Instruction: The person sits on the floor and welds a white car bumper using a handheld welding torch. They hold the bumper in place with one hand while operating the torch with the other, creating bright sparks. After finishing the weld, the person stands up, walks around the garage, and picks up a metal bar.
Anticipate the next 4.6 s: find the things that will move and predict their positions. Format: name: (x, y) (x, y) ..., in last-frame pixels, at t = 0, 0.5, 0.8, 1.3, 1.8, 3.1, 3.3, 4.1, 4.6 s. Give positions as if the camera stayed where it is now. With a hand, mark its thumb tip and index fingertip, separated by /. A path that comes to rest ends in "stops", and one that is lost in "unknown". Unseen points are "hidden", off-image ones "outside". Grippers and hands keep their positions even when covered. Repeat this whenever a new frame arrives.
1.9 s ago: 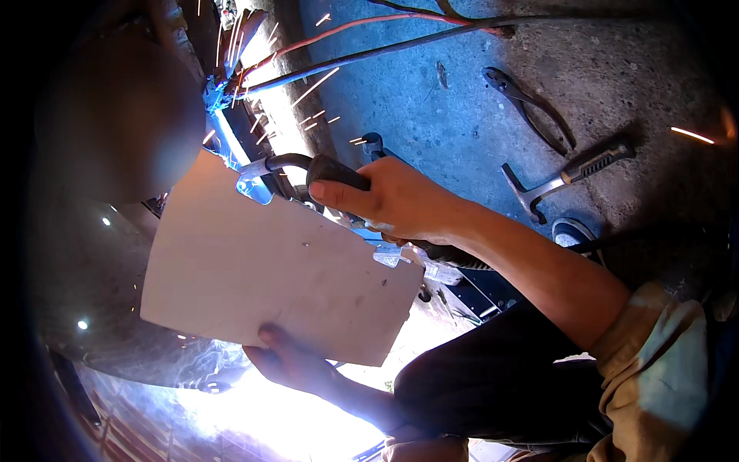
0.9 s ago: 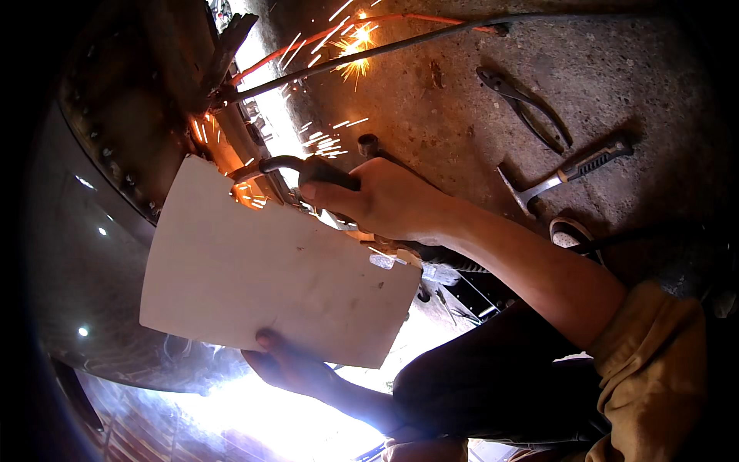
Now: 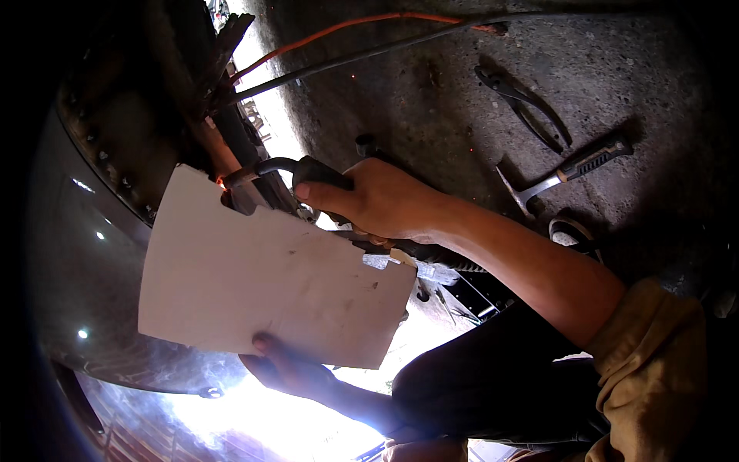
white notched cardboard sheet: (264, 283) (265, 280) (263, 284) (260, 294) (267, 283) (262, 296) (259, 302) (262, 309) (275, 291)
black welding torch: (319, 178) (318, 177) (317, 179) (321, 176) (319, 179) (327, 176) (324, 179) (328, 195) (326, 199)
left hand: (250, 339)/(238, 326) (251, 335)/(240, 325) (251, 338)/(241, 328) (245, 350)/(235, 343) (253, 338)/(241, 329) (247, 352)/(235, 350) (250, 358)/(241, 355) (254, 364)/(250, 356) (266, 341)/(254, 332)
right hand: (301, 197)/(359, 227) (296, 195)/(353, 224) (300, 197)/(355, 226) (305, 194)/(360, 226) (301, 199)/(359, 227) (309, 192)/(365, 227) (306, 196)/(366, 228) (310, 215)/(361, 242) (305, 218)/(360, 250)

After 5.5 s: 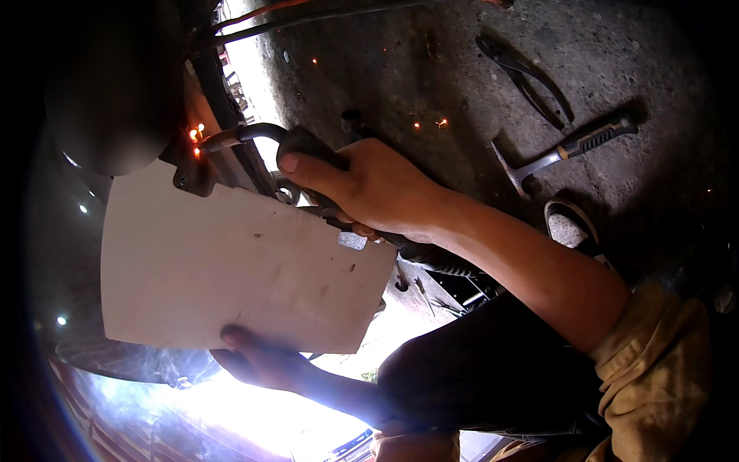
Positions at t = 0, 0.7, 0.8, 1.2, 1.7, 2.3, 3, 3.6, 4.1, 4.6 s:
white notched cardboard sheet: (237, 274) (247, 243) (247, 243) (237, 274) (240, 264) (242, 256) (232, 274) (242, 253) (236, 272) (235, 277)
left hand: (220, 330)/(209, 324) (232, 304)/(220, 296) (232, 304)/(219, 296) (220, 332)/(211, 329) (221, 325)/(211, 317) (223, 315)/(214, 307) (215, 335)/(206, 327) (224, 317)/(213, 308) (217, 332)/(208, 326) (218, 335)/(213, 329)
right hand: (284, 168)/(344, 219) (277, 166)/(330, 215) (276, 164)/(326, 213) (289, 162)/(350, 216) (279, 164)/(342, 210) (274, 162)/(335, 208) (280, 154)/(349, 209) (277, 158)/(339, 210) (289, 153)/(344, 210) (284, 162)/(346, 211)

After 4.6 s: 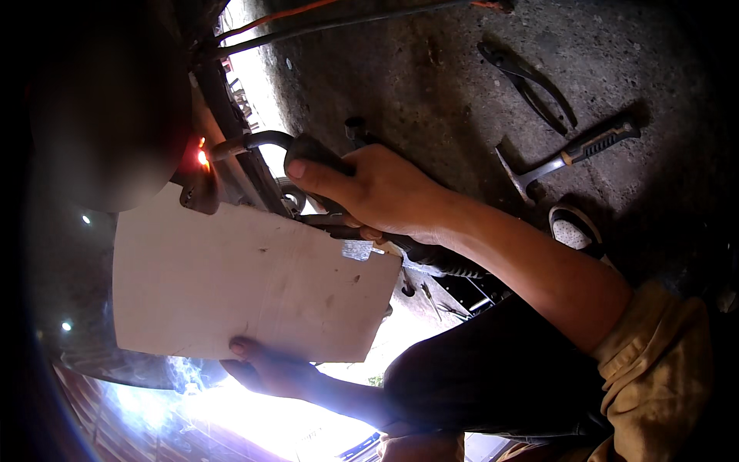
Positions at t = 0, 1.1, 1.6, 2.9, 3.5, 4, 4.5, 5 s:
white notched cardboard sheet: (244, 285) (244, 288) (242, 292) (250, 259) (242, 282) (244, 284) (251, 264) (245, 280)
black welding torch: (313, 157) (326, 162) (326, 181) (322, 175) (322, 178) (320, 185) (322, 185) (329, 185)
left hand: (228, 343)/(222, 336) (228, 347)/(221, 339) (229, 351)/(224, 340) (237, 323)/(234, 318) (227, 342)/(220, 336) (230, 339)/(225, 333) (237, 328)/(240, 322) (231, 341)/(222, 334)
right hand: (292, 176)/(353, 223) (305, 185)/(349, 219) (323, 223)/(343, 229) (319, 216)/(336, 219) (322, 221)/(344, 229) (315, 228)/(337, 232) (320, 230)/(338, 229) (325, 228)/(340, 234)

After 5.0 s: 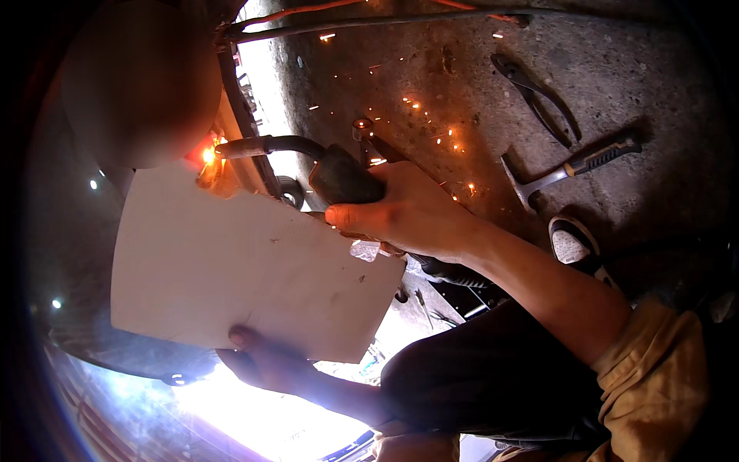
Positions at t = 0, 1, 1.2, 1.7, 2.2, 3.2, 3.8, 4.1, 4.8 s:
white notched cardboard sheet: (245, 270) (244, 271) (245, 270) (247, 267) (245, 269) (257, 254) (246, 269) stops
left hand: (227, 332)/(217, 325) (227, 334)/(218, 324) (227, 334)/(217, 324) (229, 331)/(221, 321) (229, 332)/(220, 324) (240, 316)/(230, 310) (228, 334)/(220, 324) stops
right hand: (338, 219)/(351, 227) (343, 227)/(358, 231) (337, 226)/(352, 228) (341, 225)/(352, 229) (348, 224)/(355, 223) (356, 225)/(363, 226) (344, 220)/(357, 217) stops

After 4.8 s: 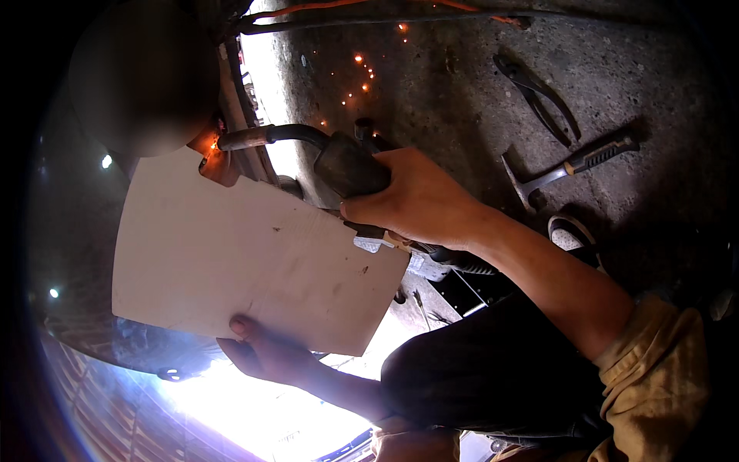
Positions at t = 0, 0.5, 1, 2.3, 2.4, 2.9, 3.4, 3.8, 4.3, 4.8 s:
white notched cardboard sheet: (247, 258) (254, 246) (247, 251) (249, 248) (246, 254) (245, 254) (250, 262) (274, 262) (366, 244) (351, 219)
black welding torch: (349, 166) (343, 166) (355, 161) (349, 161) (352, 159) (347, 161) (357, 163) (391, 139) (541, 70) (443, 84)
left hand: (229, 320)/(218, 313) (233, 311)/(222, 302) (228, 316)/(219, 306) (230, 314)/(228, 305) (228, 317)/(219, 309) (227, 316)/(217, 310) (226, 319)/(218, 312) (271, 319)/(268, 298) (357, 298)/(359, 269) (354, 276)/(351, 244)
right hand: (346, 213)/(360, 213) (354, 212)/(362, 216) (352, 208)/(364, 206) (354, 206)/(362, 206) (355, 205)/(369, 205) (351, 208)/(362, 209) (359, 205)/(368, 197) (409, 182)/(395, 112) (563, 106)/(522, 42) (492, 100)/(385, 44)

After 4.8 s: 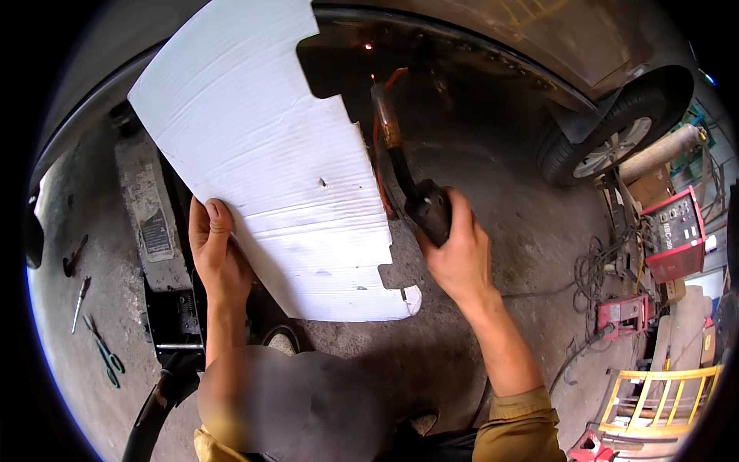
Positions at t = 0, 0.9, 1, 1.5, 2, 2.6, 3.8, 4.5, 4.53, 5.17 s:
white notched cardboard sheet: (273, 169) (259, 145) (268, 145) (265, 136) (263, 135) (271, 135) (271, 128) (290, 126) (290, 125) (263, 120)
black welding torch: (427, 209) (400, 175) (402, 171) (407, 175) (406, 173) stops
left hand: (206, 200)/(219, 174) (191, 168)/(203, 151) (198, 164)/(209, 150) (197, 159)/(203, 139) (194, 161)/(202, 145) (207, 156)/(205, 139) (205, 150)/(204, 132) (224, 131)/(223, 141) (223, 130)/(223, 140) (196, 143)/(197, 130)
right hand: (423, 228)/(449, 189) (393, 194)/(424, 164) (393, 194)/(425, 163) (399, 193)/(426, 164) (399, 192)/(425, 164) (394, 188)/(423, 161) stops

